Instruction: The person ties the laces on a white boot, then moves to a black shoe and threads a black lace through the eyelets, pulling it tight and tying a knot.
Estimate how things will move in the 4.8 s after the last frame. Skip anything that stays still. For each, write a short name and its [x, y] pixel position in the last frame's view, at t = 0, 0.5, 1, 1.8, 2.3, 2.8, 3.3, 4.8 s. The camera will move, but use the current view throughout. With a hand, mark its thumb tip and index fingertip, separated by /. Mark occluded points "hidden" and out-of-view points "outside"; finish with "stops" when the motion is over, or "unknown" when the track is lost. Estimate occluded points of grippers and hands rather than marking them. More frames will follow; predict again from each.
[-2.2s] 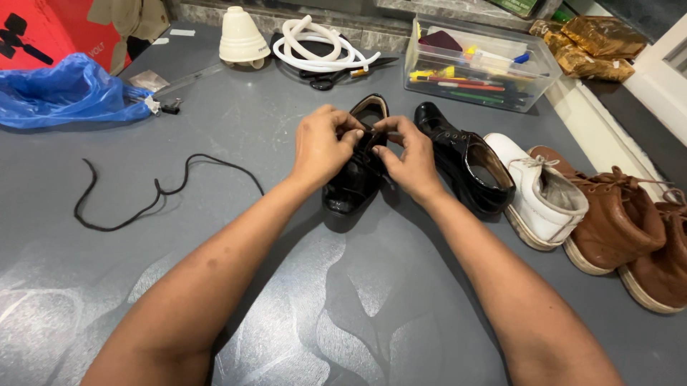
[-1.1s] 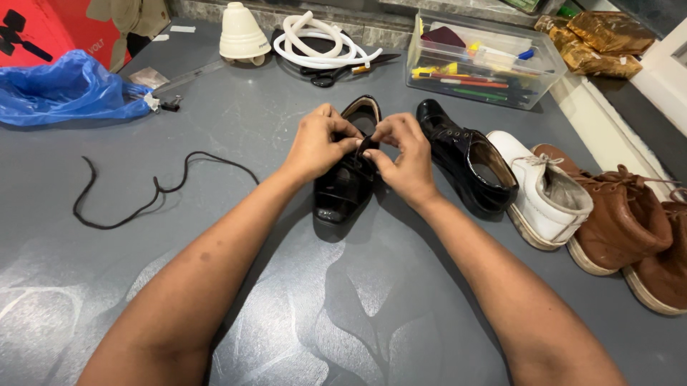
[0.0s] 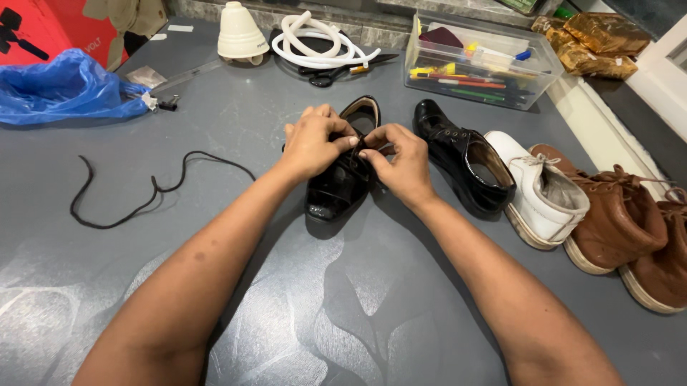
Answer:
left hand: [354, 143]/[352, 139] [352, 145]/[353, 140] [355, 146]/[356, 140] [355, 144]/[352, 138] [363, 139]/[357, 135] [369, 143]/[360, 143] [368, 147]/[356, 145] [360, 144]/[356, 139]
right hand: [363, 150]/[370, 140] [366, 146]/[367, 140] [364, 145]/[374, 143] [372, 157]/[369, 137] [377, 155]/[385, 145] [372, 154]/[379, 142] [370, 151]/[372, 140] [366, 142]/[377, 142]

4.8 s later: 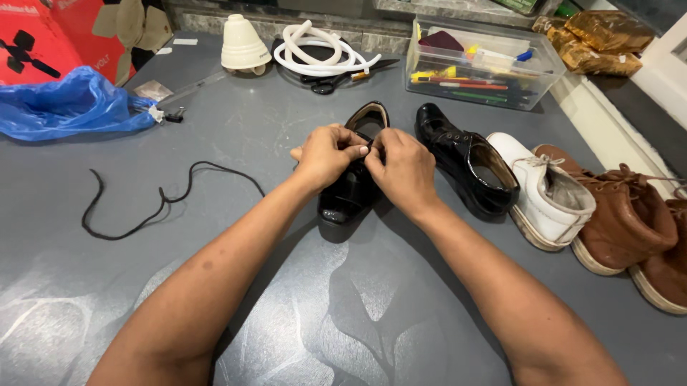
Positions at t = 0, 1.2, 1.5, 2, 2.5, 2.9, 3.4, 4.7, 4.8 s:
black shoelace: [363, 157] [367, 152] [361, 156] [384, 161] [364, 151] [364, 137] [365, 134] [359, 155] [360, 156]
left hand: [364, 151]/[359, 146] [337, 134]/[334, 128] [343, 137]/[336, 133] [371, 176]/[373, 176] [359, 124]/[365, 119] [348, 88]/[347, 62] [362, 115]/[360, 105] [343, 146]/[352, 137] [344, 146]/[353, 137]
right hand: [369, 148]/[380, 148] [451, 100]/[461, 104] [412, 132]/[426, 122] [400, 151]/[374, 129] [393, 149]/[381, 137] [368, 140]/[364, 104] [379, 123]/[373, 105] [374, 146]/[372, 141] [372, 146]/[374, 141]

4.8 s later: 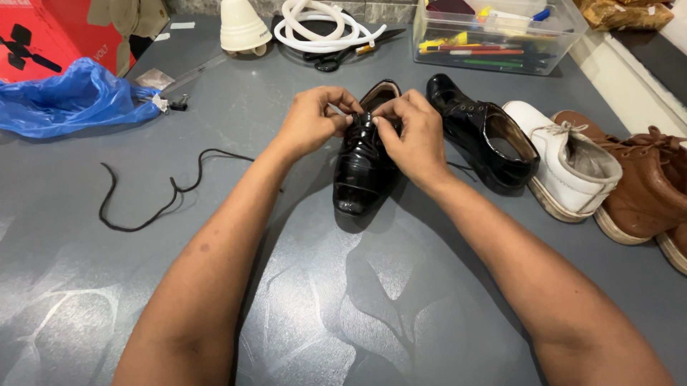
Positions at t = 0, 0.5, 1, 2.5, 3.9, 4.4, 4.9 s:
left hand: [348, 122]/[356, 111] [355, 123]/[364, 113] [356, 125]/[364, 115] [359, 131]/[362, 113] [357, 134]/[355, 115] [376, 121]/[375, 111] [367, 113]/[366, 99]
right hand: [376, 120]/[378, 114] [377, 115]/[382, 113] [377, 120]/[383, 116] [371, 125]/[380, 110] [375, 127]/[375, 116] [380, 113]/[386, 97] [377, 114]/[371, 101]

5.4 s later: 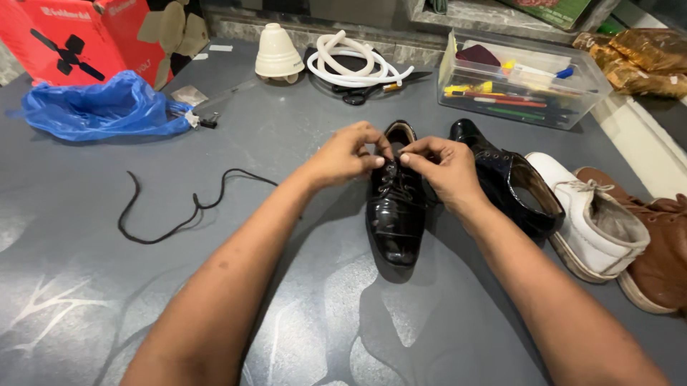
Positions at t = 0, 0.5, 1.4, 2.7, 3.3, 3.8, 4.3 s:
right hand: [406, 158]/[404, 152] [400, 169]/[400, 163] stops

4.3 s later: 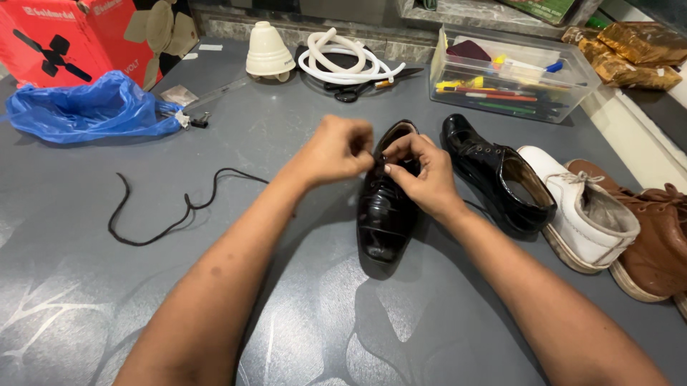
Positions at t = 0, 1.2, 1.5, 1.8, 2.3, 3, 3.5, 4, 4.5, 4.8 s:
black shoelace: [381, 174] [385, 179] [390, 176] [396, 174] [388, 165] [383, 159] [395, 150] [382, 133] [376, 171] [382, 162]
left hand: [365, 157]/[366, 151] [374, 177]/[362, 162] [375, 158]/[365, 157] [380, 144]/[372, 152] [374, 129]/[372, 137] [387, 110]/[414, 90] [388, 146]/[389, 133] [348, 88]/[357, 88] [327, 141]/[314, 143] [376, 144]/[388, 142]
right hand: [388, 167]/[391, 154] [407, 180]/[418, 175] [417, 188]/[424, 180] [437, 175]/[445, 172] [423, 138]/[418, 146] [389, 160]/[385, 150] [402, 137]/[388, 145] [404, 140]/[409, 138] [401, 164]/[414, 155] [397, 162]/[399, 158]

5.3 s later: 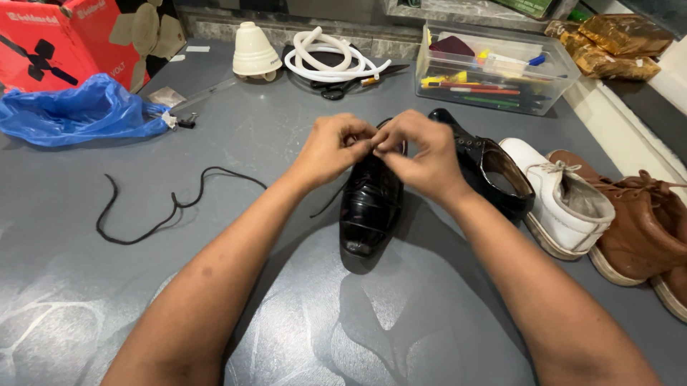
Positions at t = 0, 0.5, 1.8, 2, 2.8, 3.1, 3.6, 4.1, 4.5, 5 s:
black shoelace: [371, 159] [377, 162] [373, 167] [375, 167] [371, 166] [388, 151] [358, 141] [376, 142] [370, 153] [365, 167]
left hand: [368, 144]/[375, 135] [364, 130]/[363, 131] [358, 164]/[360, 149] [363, 162]/[364, 148] [358, 155]/[354, 143] [381, 159]/[380, 141] [355, 107]/[359, 119] [390, 121]/[395, 128] [365, 115]/[362, 119] [341, 130]/[336, 125]
right hand: [383, 151]/[392, 149] [409, 117]/[404, 127] [412, 174]/[411, 172] [413, 178]/[414, 175] [393, 151]/[394, 169] [408, 123]/[394, 124] [372, 154]/[379, 142] [365, 153]/[374, 125] [376, 144]/[381, 143] [378, 156]/[387, 149]

